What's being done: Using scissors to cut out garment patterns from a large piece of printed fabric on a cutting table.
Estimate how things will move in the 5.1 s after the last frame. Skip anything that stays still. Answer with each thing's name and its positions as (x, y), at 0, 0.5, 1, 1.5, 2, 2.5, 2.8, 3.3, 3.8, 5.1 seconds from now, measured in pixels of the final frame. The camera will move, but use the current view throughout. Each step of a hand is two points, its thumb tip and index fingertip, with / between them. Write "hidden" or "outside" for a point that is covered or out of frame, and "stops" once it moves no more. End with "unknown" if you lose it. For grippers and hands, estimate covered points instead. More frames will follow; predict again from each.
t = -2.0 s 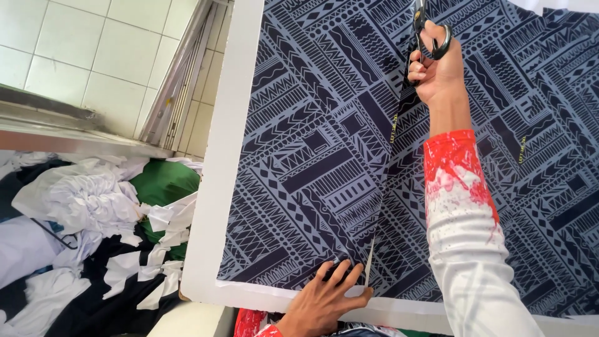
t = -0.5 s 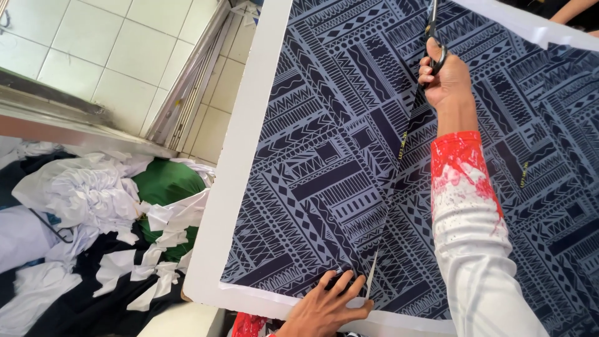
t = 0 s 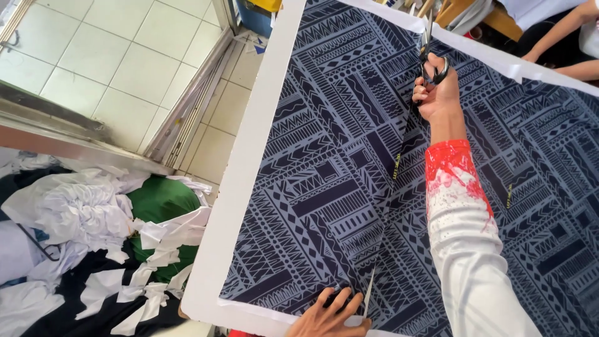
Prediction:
black-handled scissors: (426, 54) (424, 51) (424, 219) outside outside outside (412, 326) (342, 120) (344, 112) (396, 220)
patterned fabric panel: (318, 164) (318, 164) (322, 181) (255, 108) (237, 127) (249, 152) (228, 143) (216, 133) (220, 127) (213, 126)
left hand: (362, 333)/(364, 319) (360, 330)/(362, 320) outside/(353, 322) (198, 134)/(179, 138) (236, 205)/(221, 172) (326, 221)/(317, 203) (288, 137)/(287, 120) (278, 128)/(274, 114) (276, 121)/(273, 112) (289, 119)/(294, 108)
right hand: (429, 57)/(423, 61) (423, 55)/(422, 63) (428, 234)/(413, 221) outside outside outside outside (345, 132)/(342, 134) (345, 122)/(344, 123) (383, 246)/(404, 216)

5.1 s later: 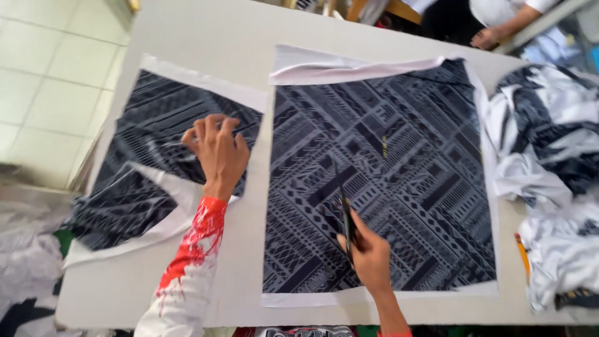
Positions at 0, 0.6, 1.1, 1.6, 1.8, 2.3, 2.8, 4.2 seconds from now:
black-handled scissors: (346, 213) (425, 278) (445, 202) (446, 92) (447, 90) (449, 54) (454, 86) (473, 300)
large patterned fabric sheet: (384, 173) (368, 136) (361, 136) (375, 80) (373, 83) (372, 58) (370, 66) (366, 179)
left hand: (234, 137)/(237, 126) (358, 59)/(345, 24) (314, 188)/(305, 151) (344, 87)/(322, 69) (346, 90)/(325, 70) (346, 52)/(324, 37) (332, 82)/(319, 56) (299, 301)/(282, 262)
right hand: (339, 239)/(353, 209) (405, 297)/(437, 292) (424, 218)/(450, 211) (427, 113)/(450, 109) (429, 111)/(451, 106) (429, 75)/(452, 70) (431, 102)/(457, 97) (452, 317)/(481, 313)

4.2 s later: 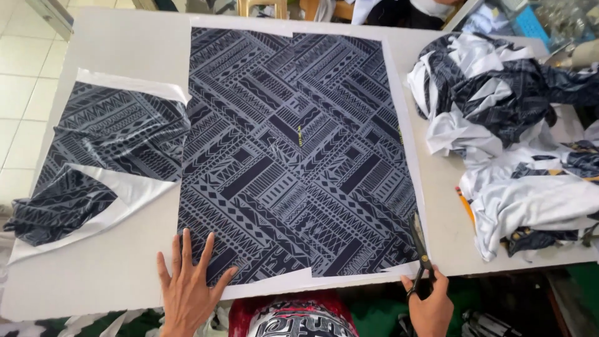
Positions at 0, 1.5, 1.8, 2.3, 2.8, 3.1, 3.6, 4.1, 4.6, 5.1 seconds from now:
black-handled scissors: (423, 258) outside outside outside (316, 335) outside (317, 336) (313, 324) (313, 302) (312, 286)
large patterned fabric sheet: (299, 154) (295, 188) stops
left hand: (235, 272)/(212, 234) (296, 268)/(295, 254) (296, 268)/(295, 252) (298, 269)/(295, 249) (301, 272)/(294, 248) (301, 273)/(294, 247) (301, 280)/(294, 245) stops
right hand: (403, 277)/(433, 271) outside outside outside outside outside outside outside/(317, 331) outside/(311, 314) (323, 322)/(317, 297)

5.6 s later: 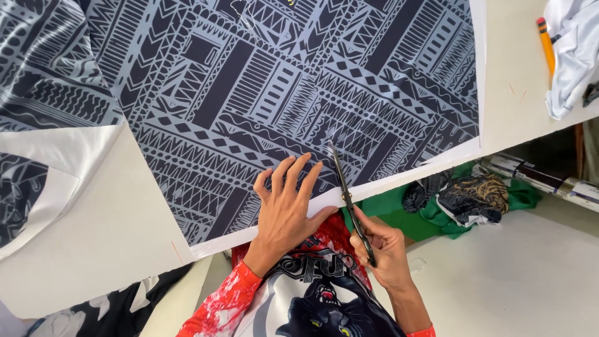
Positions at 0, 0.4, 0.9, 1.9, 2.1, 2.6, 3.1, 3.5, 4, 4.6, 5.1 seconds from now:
black-handled scissors: (348, 201) (347, 190) (346, 182) (340, 155) (338, 147) (334, 131) (329, 114) (325, 106) (317, 81) (312, 60) (310, 41)
left hand: (337, 205)/(319, 166) (335, 206)/(320, 167) (334, 205)/(319, 168) (334, 205)/(334, 176) (334, 206)/(335, 179) (307, 204)/(334, 176) (296, 205)/(331, 179) stops
right hand: (352, 238)/(355, 207) (368, 232)/(353, 199) (375, 221)/(352, 188) (347, 188)/(347, 164) (344, 176)/(344, 153) (341, 156)/(336, 139) (337, 142)/(333, 117) (333, 141)/(331, 111) (326, 118)/(322, 87) (321, 97)/(319, 69) (320, 71)/(311, 53)

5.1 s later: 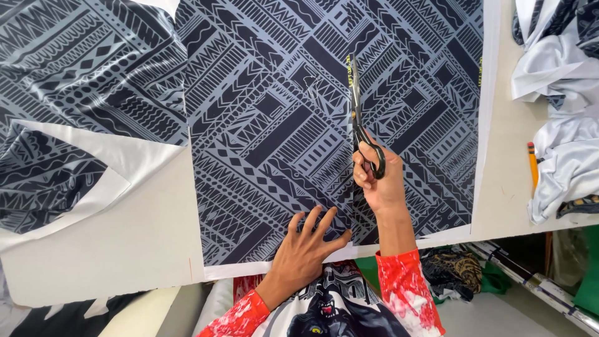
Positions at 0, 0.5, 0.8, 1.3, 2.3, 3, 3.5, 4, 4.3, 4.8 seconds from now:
black-handled scissors: (358, 122) (358, 110) (354, 108) (356, 86) (353, 49) (351, 23) outside outside outside outside
right hand: (362, 147)/(355, 129) (361, 132)/(356, 130) (356, 132)/(354, 115) (359, 106)/(355, 97) (361, 65)/(355, 67) (355, 37)/(353, 39) (359, 11)/(359, 19) outside outside outside

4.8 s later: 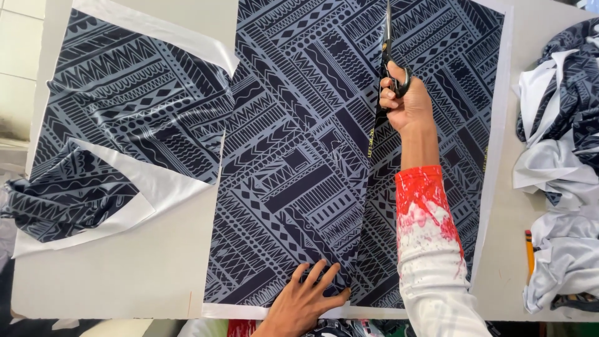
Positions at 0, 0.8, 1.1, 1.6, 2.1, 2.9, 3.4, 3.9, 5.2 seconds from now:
black-handled scissors: (387, 51) (395, 25) (393, 20) (396, 10) (361, 116) (415, 280) (431, 301) (395, 278) (321, 299)
patterned fabric panel: (131, 126) (131, 126) (131, 126) (131, 126) (131, 126) (131, 126) (131, 126) (207, 160) (229, 190)
patterned fabric panel: hidden (300, 145) (300, 145) (300, 145) (288, 151) (297, 228) (156, 192) (143, 215) (154, 255)
left hand: (318, 295)/(346, 292) (346, 320)/(346, 291) (348, 315)/(346, 289) (349, 302)/(348, 288) (336, 298)/(343, 291) (342, 288)/(330, 284) (133, 167)/(134, 181) (255, 218)/(248, 181) (282, 272)/(258, 234)
right hand: (389, 63)/(395, 70) (403, 32)/(394, 37) (393, 30)/(399, 38) (390, 22)/(401, 28) (347, 138)/(359, 111) (406, 309)/(416, 282) (415, 322)/(432, 303) (400, 307)/(399, 281) outside/(325, 302)

